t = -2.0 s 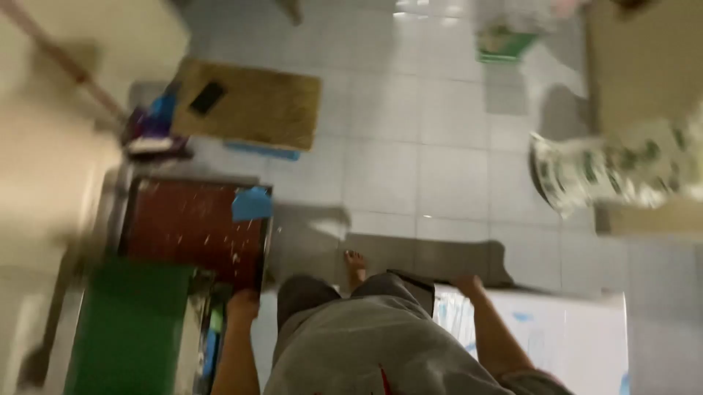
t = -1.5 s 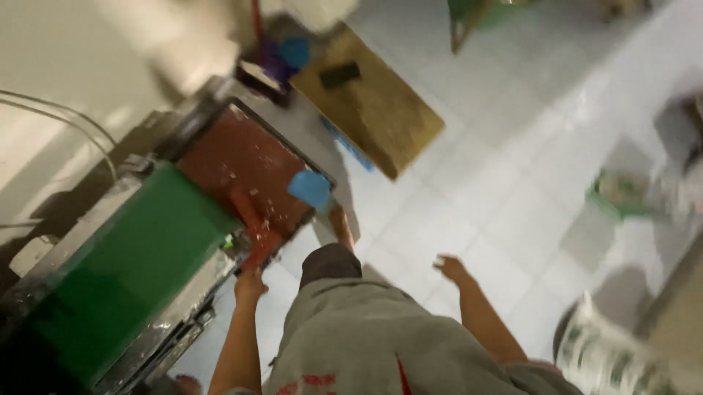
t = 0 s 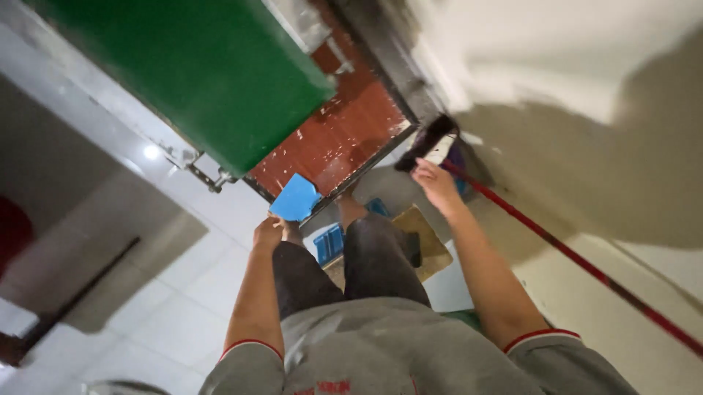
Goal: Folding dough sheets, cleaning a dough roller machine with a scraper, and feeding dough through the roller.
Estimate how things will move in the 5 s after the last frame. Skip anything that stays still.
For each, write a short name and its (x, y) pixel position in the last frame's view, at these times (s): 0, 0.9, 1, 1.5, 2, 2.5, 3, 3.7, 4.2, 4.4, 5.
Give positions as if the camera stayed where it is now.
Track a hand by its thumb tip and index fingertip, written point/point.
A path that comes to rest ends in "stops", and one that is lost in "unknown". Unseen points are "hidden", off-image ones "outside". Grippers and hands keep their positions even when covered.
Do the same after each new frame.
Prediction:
blue plastic scraper: (295, 199) (303, 193) (301, 189) (297, 165) (327, 140) (354, 66) (302, 106) (266, 153) (321, 82) (316, 103) (301, 170)
left hand: (283, 223)/(281, 217) (291, 199)/(272, 187) (292, 193)/(284, 182) (291, 185)/(285, 175) (307, 189)/(278, 173) (279, 208)/(258, 193) (264, 207)/(244, 193) (253, 209)/(237, 196) (256, 209)/(238, 196) (258, 209)/(240, 196) (254, 196)/(236, 183)
right hand: (418, 171)/(417, 160) (326, 204)/(324, 189) (324, 206)/(321, 190) (319, 192)/(337, 166) (330, 151)/(335, 145) (356, 93)/(360, 90) (313, 123)/(316, 125) (277, 149)/(269, 155) (342, 95)/(337, 90) (346, 62)/(344, 57) (311, 179)/(305, 175)

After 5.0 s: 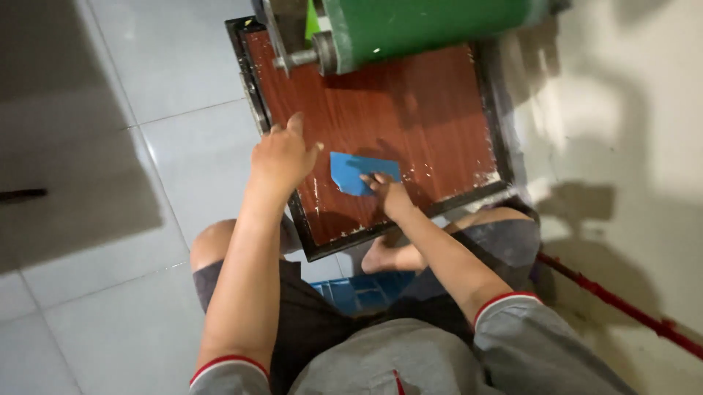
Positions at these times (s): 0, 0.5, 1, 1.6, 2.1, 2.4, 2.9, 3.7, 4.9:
blue plastic scraper: (361, 173) (427, 152) (363, 145) (353, 181) (335, 132) (355, 193) (416, 169) (364, 183) (408, 170)
left hand: (316, 149)/(297, 122) (302, 155)/(281, 129) (302, 155)/(281, 128) (297, 156)/(276, 129) (293, 155)/(272, 130) (286, 163)/(266, 143) (315, 205)/(296, 181) (369, 207)/(342, 173) (324, 203)/(311, 196)
right hand: (375, 187)/(367, 180) (419, 179)/(426, 162) (375, 175)/(375, 169) (363, 189)/(366, 181) (358, 149)/(343, 142) (376, 200)/(358, 194) (420, 173)/(426, 163) (363, 195)/(370, 191) (411, 172)/(418, 170)

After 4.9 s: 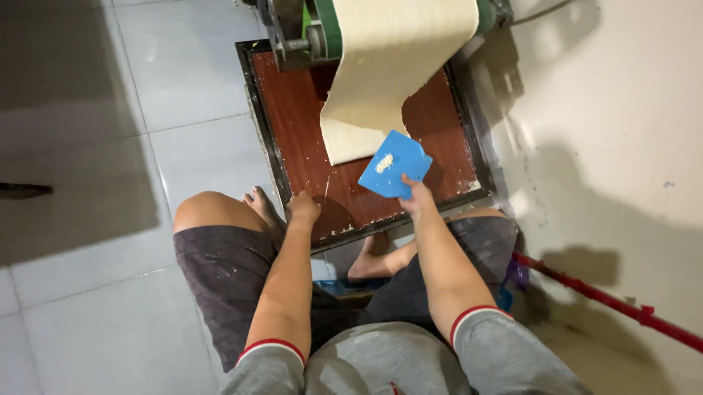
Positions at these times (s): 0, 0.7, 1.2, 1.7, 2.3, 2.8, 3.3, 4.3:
blue plastic scraper: (395, 167) (367, 189) (336, 195) stops
long pale dough sheet: (387, 71) (387, 71) (387, 71) (402, 64) (397, 63) (394, 65) (395, 70) (379, 105)
left hand: (318, 204)/(307, 198) (321, 157)/(311, 153) (308, 122)/(296, 109) (346, 98)/(331, 87) (352, 80)/(347, 81) (361, 72)/(356, 66) (360, 73)/(353, 67) (333, 149)/(321, 143)
right hand: (399, 171)/(405, 172) (373, 194)/(378, 185) (406, 141)/(409, 141) (431, 84)/(447, 57) (439, 59)/(455, 52) unknown

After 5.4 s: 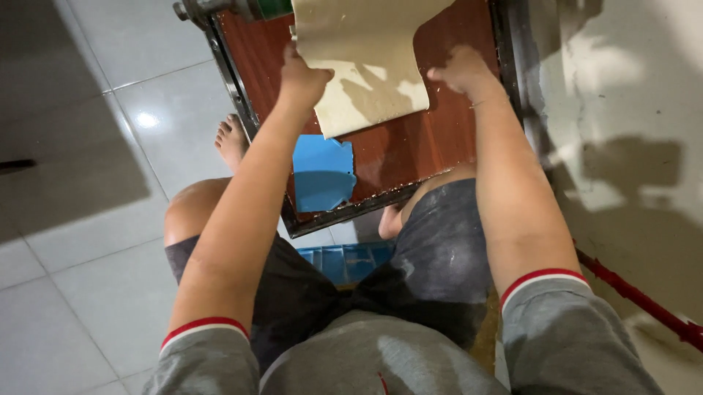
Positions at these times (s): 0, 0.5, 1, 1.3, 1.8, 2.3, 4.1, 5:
long pale dough sheet: (362, 61) (371, 56) (377, 56) (379, 59) (379, 59) (369, 66) (371, 64) (376, 67)
left hand: (329, 72)/(295, 42) (332, 40)/(317, 13) (338, 42)/(312, 63) (337, 70)/(305, 86) (337, 104)/(320, 109) (319, 131)/(322, 134) (322, 87)/(306, 59) (335, 107)/(318, 114)

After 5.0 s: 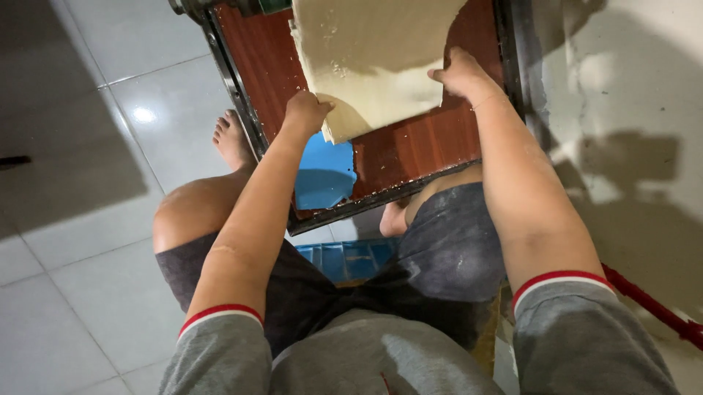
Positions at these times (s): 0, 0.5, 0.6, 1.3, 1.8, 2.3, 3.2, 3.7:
left hand: (332, 104)/(314, 112) (331, 94)/(345, 78) (328, 89)/(345, 67) (333, 20)/(333, 11) (341, 33)/(342, 24) (344, 73)/(328, 86) (340, 125)/(324, 129) (327, 92)/(291, 65)
right hand: (429, 74)/(439, 63) (428, 106)/(432, 71) (429, 100)/(444, 55) outside (453, 8)/(454, 4) (435, 54)/(435, 47) (439, 97)/(434, 94) (438, 102)/(441, 70)

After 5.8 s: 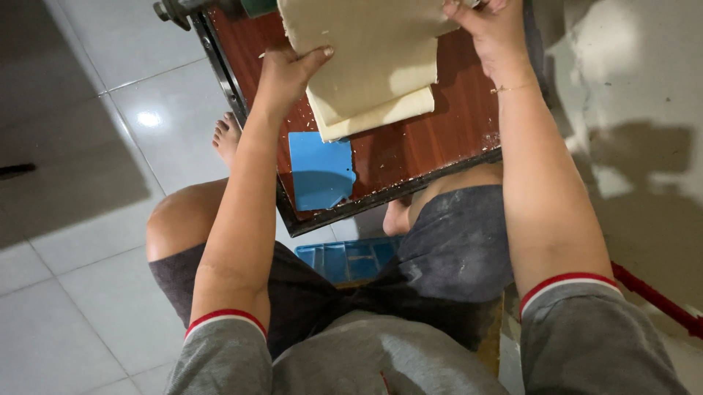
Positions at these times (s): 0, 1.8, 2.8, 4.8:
left hand: (331, 52)/(329, 55) (322, 39)/(321, 42) (335, 114)/(320, 126) (322, 46)/(303, 61)
right hand: outside/(452, 3) (440, 12)/(446, 8) (431, 96)/(444, 92) (434, 6)/outside

